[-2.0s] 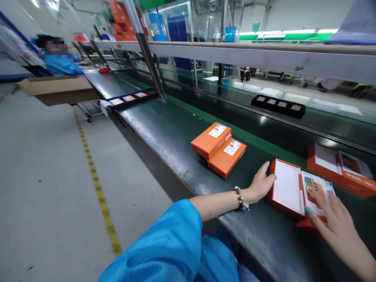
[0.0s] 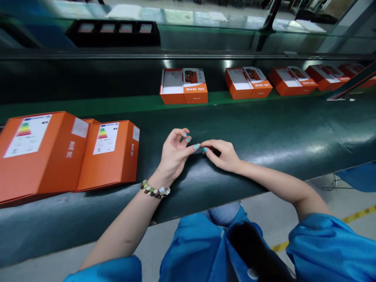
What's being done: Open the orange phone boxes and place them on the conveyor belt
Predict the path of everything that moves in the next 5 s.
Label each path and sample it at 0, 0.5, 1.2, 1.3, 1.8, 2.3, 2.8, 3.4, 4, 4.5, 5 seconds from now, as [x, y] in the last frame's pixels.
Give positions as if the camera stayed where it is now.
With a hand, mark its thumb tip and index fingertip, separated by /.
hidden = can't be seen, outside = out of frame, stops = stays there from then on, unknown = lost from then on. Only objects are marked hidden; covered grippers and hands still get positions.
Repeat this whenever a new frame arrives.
left hand: [200, 149]/[184, 138] [202, 153]/[185, 144] [208, 152]/[191, 150] [208, 151]/[191, 151] [204, 149]/[194, 154] [211, 156]/[194, 154] [212, 161]/[192, 156] [210, 159]/[193, 156] [211, 163]/[191, 156] [212, 165]/[196, 156] [213, 164]/[198, 156]
right hand: [206, 149]/[200, 148] [205, 151]/[201, 151] [206, 152]/[203, 152] [205, 152]/[202, 153] [207, 153]/[205, 155] [211, 152]/[211, 156] [212, 152]/[209, 157] [206, 163]/[207, 159] [204, 166]/[206, 161] [209, 168]/[208, 163] [210, 167]/[211, 165]

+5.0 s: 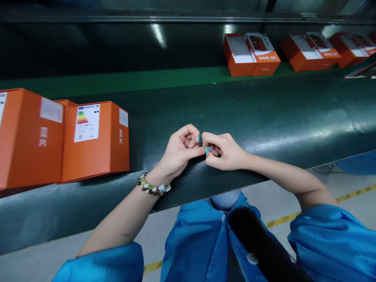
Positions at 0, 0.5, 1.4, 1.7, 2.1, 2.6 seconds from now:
left hand: [214, 152]/[195, 143] [210, 153]/[192, 141] [213, 153]/[196, 142] [213, 155]/[195, 144] [136, 126]/[99, 105] unknown
right hand: [210, 156]/[211, 153] [210, 154]/[209, 152] [210, 158]/[210, 153] [210, 156]/[211, 153] [211, 139]/[204, 138] [199, 147]/[192, 133]

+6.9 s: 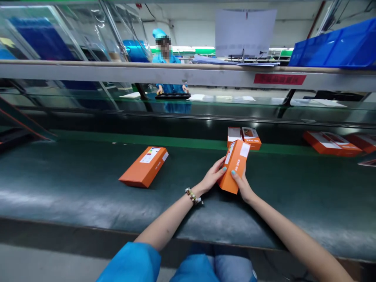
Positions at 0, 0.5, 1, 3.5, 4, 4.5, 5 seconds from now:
orange phone box lid: [235, 166] [230, 170] [250, 160] [252, 141] stops
orange box base with white interior: hidden hidden [218, 170] [238, 139] stops
orange phone box lid: [145, 167] [145, 167] [145, 167] [219, 159] [234, 156] [234, 162] [211, 137]
orange box base with white interior: hidden hidden hidden hidden hidden [211, 168] [196, 137]
left hand: [227, 168]/[227, 157] [227, 176]/[228, 165] [210, 172]/[214, 168] unknown
right hand: [232, 172]/[239, 157] [232, 172]/[235, 153] [248, 159]/[249, 148] [218, 173]/[227, 150] [238, 156]/[245, 137] [219, 185]/[217, 171] [202, 145]/[202, 138]

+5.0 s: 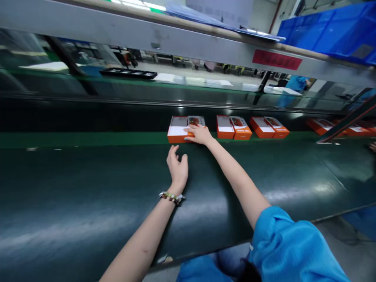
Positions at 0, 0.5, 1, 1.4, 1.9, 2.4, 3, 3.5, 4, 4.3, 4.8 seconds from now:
orange phone box lid: [197, 128] [209, 131] stops
orange box base with white interior: [178, 129] [192, 130] stops
left hand: [184, 155]/[179, 146] [204, 168]/[201, 171] [214, 182]/[206, 182] [221, 187]/[205, 183] [221, 187]/[205, 183] [231, 185]/[222, 183] [233, 190]/[223, 187] [229, 190]/[223, 189] [225, 192]/[223, 189] stops
right hand: [186, 138]/[185, 129] [223, 180]/[221, 178] [242, 183]/[239, 181] [240, 181]/[238, 181] [238, 174]/[234, 179] [235, 181]/[232, 179] [232, 184]/[228, 180] [228, 188]/[226, 182] stops

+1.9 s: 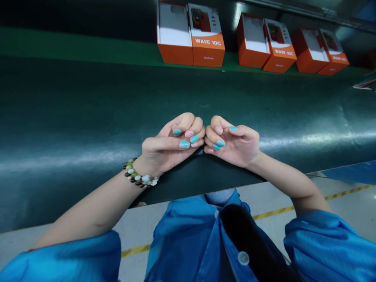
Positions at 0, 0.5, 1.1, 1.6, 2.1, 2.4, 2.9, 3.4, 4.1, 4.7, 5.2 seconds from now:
left hand: [195, 147]/[172, 136] [212, 145]/[200, 138] [217, 151]/[203, 144] [212, 150]/[203, 146] [207, 150]/[204, 146] [207, 149]/[205, 146] [206, 151]/[202, 147] [208, 150]/[202, 148] [209, 151]/[203, 149] [211, 150]/[202, 148] [208, 148]/[203, 147]
right hand: [230, 127]/[222, 135] [222, 139]/[218, 133] [215, 143]/[212, 133] [210, 147]/[210, 136] [209, 149]/[207, 136] stops

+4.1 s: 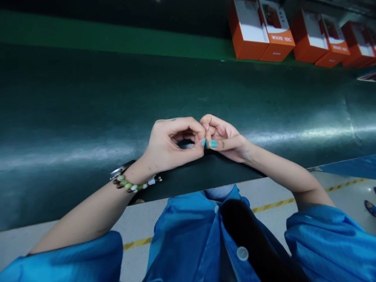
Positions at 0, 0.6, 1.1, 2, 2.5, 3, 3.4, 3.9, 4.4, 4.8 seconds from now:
right hand: [210, 146]/[205, 130] [211, 144]/[205, 128] [210, 143]/[204, 127] [211, 142]/[204, 125] [211, 145]/[204, 127] [214, 146]/[203, 125] [210, 145]/[202, 126] [214, 147]/[202, 125] [213, 145]/[202, 125] [226, 140]/[207, 120]

